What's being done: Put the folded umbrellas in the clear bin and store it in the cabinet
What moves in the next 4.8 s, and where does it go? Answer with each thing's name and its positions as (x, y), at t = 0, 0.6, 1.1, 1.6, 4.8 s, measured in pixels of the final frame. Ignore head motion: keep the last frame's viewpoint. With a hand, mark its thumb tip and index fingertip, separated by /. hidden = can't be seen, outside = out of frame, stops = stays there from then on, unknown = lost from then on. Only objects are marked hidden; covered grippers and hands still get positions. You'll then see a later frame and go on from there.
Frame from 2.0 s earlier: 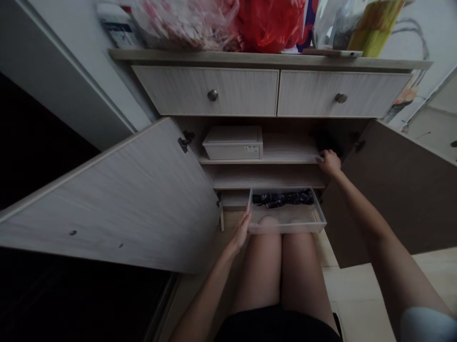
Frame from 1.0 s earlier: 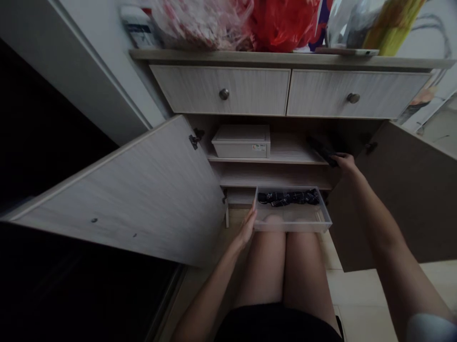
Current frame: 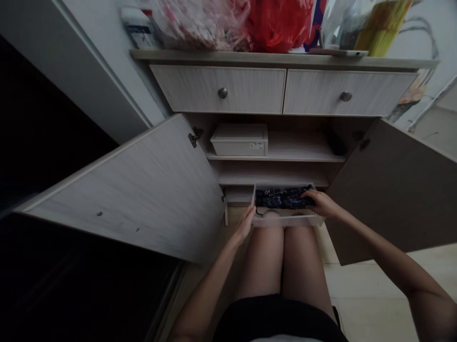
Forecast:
clear plastic bin: (287, 206) (289, 205) (287, 204) (288, 205) (300, 199)
white plastic drawer casing: (240, 140) (240, 140) (240, 140) (240, 140) (249, 144)
black patterned folded umbrella: (286, 192) (286, 192) (286, 192) (286, 192) (297, 187)
navy patterned folded umbrella: (286, 201) (286, 204) (286, 204) (286, 204) (298, 197)
dark blue folded umbrella: (335, 143) (334, 141) (332, 144) (316, 154) (300, 207)
left hand: (256, 206)/(255, 196) (255, 205)/(256, 197) (253, 204)/(253, 197) (255, 204)/(255, 196) (221, 139)/(226, 146)
right hand: (308, 206)/(300, 199) (327, 158)/(330, 151) (330, 154)/(339, 148) (336, 159)/(336, 159) (328, 195)/(324, 195)

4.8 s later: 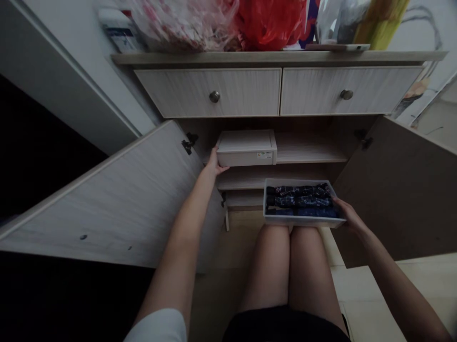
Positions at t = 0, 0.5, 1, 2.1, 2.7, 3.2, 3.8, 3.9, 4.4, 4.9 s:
clear plastic bin: (302, 203) (331, 171) (318, 168) hidden hidden hidden hidden hidden hidden hidden
white plastic drawer casing: (246, 148) (243, 160) (249, 164) (275, 170) (276, 154) (280, 150) (280, 148) (280, 146) (278, 139) (277, 136)
black patterned folded umbrella: (298, 191) (330, 158) (314, 157) hidden hidden hidden hidden hidden hidden hidden
navy patterned folded umbrella: (300, 201) (330, 168) (315, 167) hidden hidden hidden hidden hidden hidden hidden
dark blue folded umbrella: (303, 213) (330, 178) (317, 176) hidden hidden hidden hidden hidden hidden hidden
left hand: (217, 144)/(223, 151) (207, 161)/(214, 163) (211, 164)/(217, 167) (239, 162)/(243, 165) (249, 151)/(249, 155) (257, 151)/(253, 153) (269, 168)/(265, 153) (269, 166)/(265, 151) (269, 155)/(264, 141) (267, 148)/(264, 135)
right hand: (331, 199)/(328, 199) (364, 175)/(359, 178) (344, 165)/(339, 169) (303, 168)/(299, 168) (302, 147)/(303, 152) unknown

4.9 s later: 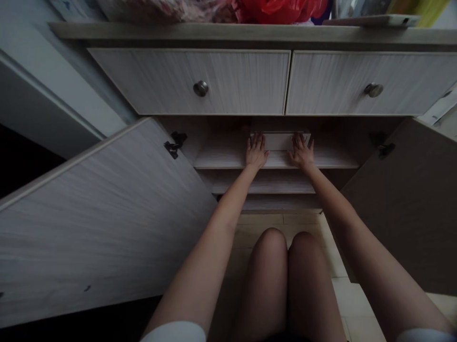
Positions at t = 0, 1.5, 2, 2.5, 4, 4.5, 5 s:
left-hinged wooden cabinet door: (113, 221) (113, 221) (126, 222) (199, 203) (230, 177) (229, 177) (229, 181)
right-hinged wooden cabinet door: (413, 209) (413, 209) hidden hidden (338, 180) stops

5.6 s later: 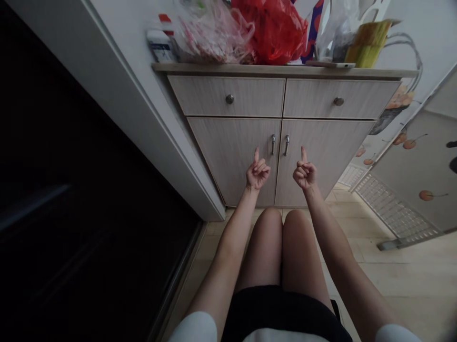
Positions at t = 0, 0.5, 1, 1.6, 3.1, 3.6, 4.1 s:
white plastic drawer casing: (280, 136) (280, 136) (280, 136) (280, 136) (280, 136) (278, 136) (256, 138)
left-hinged wooden cabinet door: (240, 164) (240, 164) (239, 167) (224, 176) (158, 188) stops
right-hinged wooden cabinet door: (319, 164) (319, 165) (319, 167) (336, 172) (375, 187) stops
left hand: (256, 158)/(253, 147) (273, 150)/(272, 145) (271, 155)/(272, 154) (229, 194)/(227, 191) (227, 158)/(223, 154) unknown
right hand: (303, 164)/(301, 147) (285, 148)/(288, 145) (288, 152)/(288, 155) (328, 186)/(325, 185) (339, 163)/(341, 159) (297, 136)/(296, 137) (279, 143)/(277, 141)

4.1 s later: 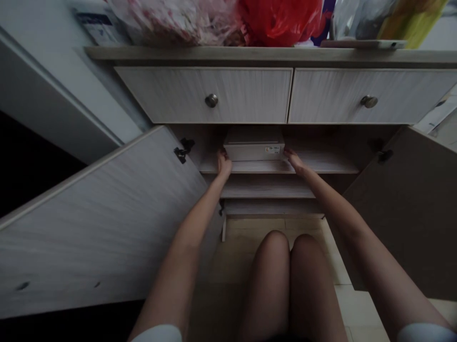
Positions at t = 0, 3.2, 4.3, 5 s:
white plastic drawer casing: (254, 145) (241, 149) stops
left hand: (228, 154)/(225, 146) (240, 157)/(234, 145) stops

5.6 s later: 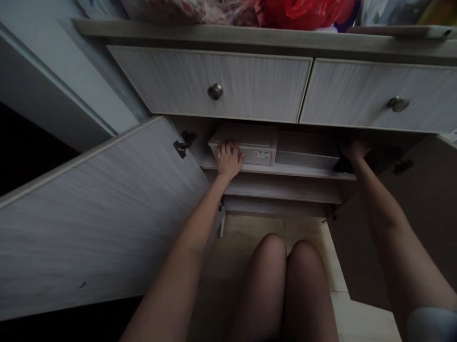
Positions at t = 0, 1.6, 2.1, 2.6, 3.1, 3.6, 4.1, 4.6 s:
left-hinged wooden cabinet door: (117, 219) (117, 219) (114, 222) (157, 217) (218, 189) (235, 180) (235, 177) (235, 176)
right-hinged wooden cabinet door: (414, 229) (414, 229) (405, 226) (392, 221) (375, 215) (351, 200) (349, 194) (347, 191)
left hand: (242, 155)/(237, 143) (118, 275)/(100, 237) outside/(8, 250) (99, 291)/(101, 291) (236, 235)/(236, 222) (280, 178)/(281, 179) (285, 164)/(285, 167) (284, 161)/(286, 164)

